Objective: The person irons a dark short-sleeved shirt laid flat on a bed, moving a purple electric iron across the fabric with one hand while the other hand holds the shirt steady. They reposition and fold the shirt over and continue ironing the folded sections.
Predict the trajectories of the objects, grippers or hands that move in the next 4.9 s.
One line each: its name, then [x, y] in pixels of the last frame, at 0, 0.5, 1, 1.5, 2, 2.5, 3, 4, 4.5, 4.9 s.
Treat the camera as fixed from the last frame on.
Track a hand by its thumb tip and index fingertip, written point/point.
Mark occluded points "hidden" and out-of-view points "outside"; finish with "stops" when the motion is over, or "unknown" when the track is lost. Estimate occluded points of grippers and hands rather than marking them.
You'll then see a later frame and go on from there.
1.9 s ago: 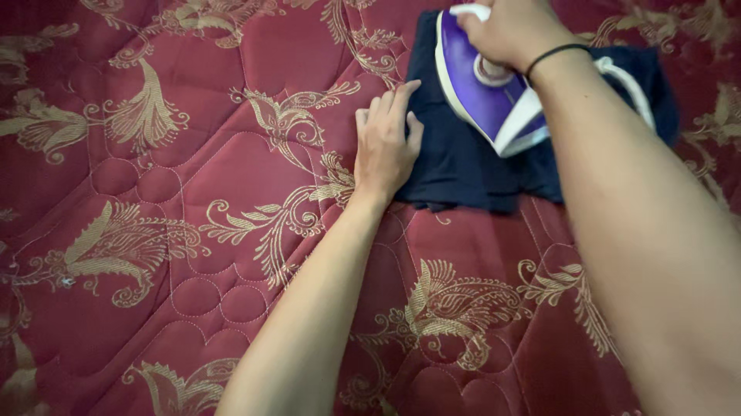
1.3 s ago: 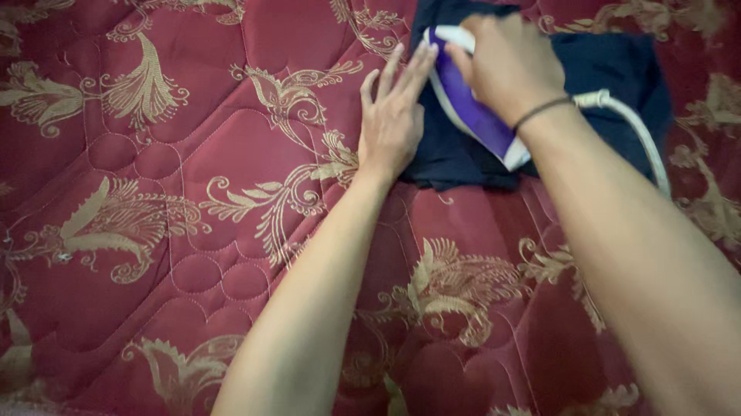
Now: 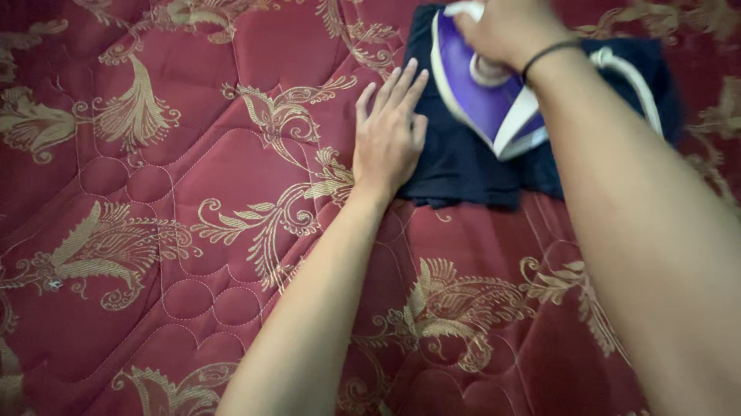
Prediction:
purple and white electric iron: [490, 83] [520, 82] [513, 135] [502, 127] [490, 119] [489, 97] [479, 109] [470, 85] [486, 122] [490, 124]
left hand: [416, 115]/[420, 68] [416, 118]/[417, 70] [419, 112]/[420, 69] [418, 116]/[419, 70] [421, 113]/[416, 69] [419, 110]/[417, 59] [420, 112]/[415, 68] [418, 115]/[412, 67] [401, 79]/[404, 52] [410, 15]/[418, 2]
right hand: [449, 14]/[473, 7] [501, 17]/[520, 10] [478, 86]/[498, 84] unknown

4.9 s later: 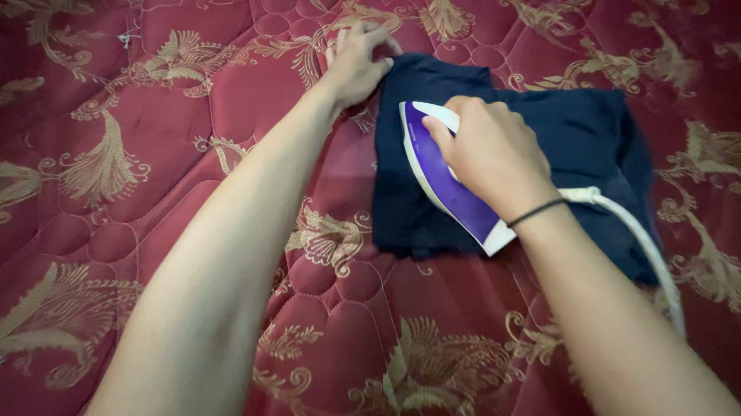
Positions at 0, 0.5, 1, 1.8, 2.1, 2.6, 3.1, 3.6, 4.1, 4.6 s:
purple and white electric iron: [465, 174] [509, 133] [492, 170] [477, 206] [482, 154] [485, 187] [480, 138] [479, 199] [479, 134] [475, 178]
left hand: [387, 66]/[394, 54] [384, 45]/[382, 38] [436, 220]/[437, 171] [401, 175]/[392, 129] [400, 177]/[392, 131] [404, 175]/[393, 130] [403, 177]/[393, 130] [401, 173]/[391, 127] [398, 173]/[391, 126] [403, 175]/[386, 124]
right hand: [426, 122]/[450, 123] [487, 74]/[509, 75] [462, 116]/[484, 111] [440, 158]/[467, 153] [455, 98]/[484, 97] [451, 135]/[472, 134] [454, 79]/[482, 78] [442, 152]/[468, 148] [449, 76]/[481, 75] [440, 130]/[472, 126]

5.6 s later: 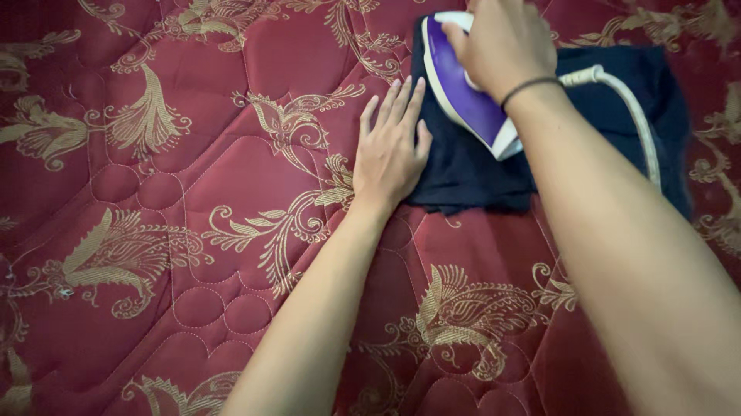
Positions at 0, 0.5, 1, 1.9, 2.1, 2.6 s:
purple and white electric iron: [479, 88] [494, 139] [534, 110] [509, 125] [503, 156] [493, 109]
left hand: [421, 125]/[416, 79] [423, 123]/[415, 77] [423, 124]/[418, 76] [426, 123]/[419, 77] [426, 125]/[417, 77] [403, 120]/[411, 78]
right hand: [447, 29]/[474, 20] [461, 91]/[485, 78] [505, 54]/[524, 58] [478, 70]/[495, 71] [468, 110]/[492, 99] [450, 54]/[480, 43]

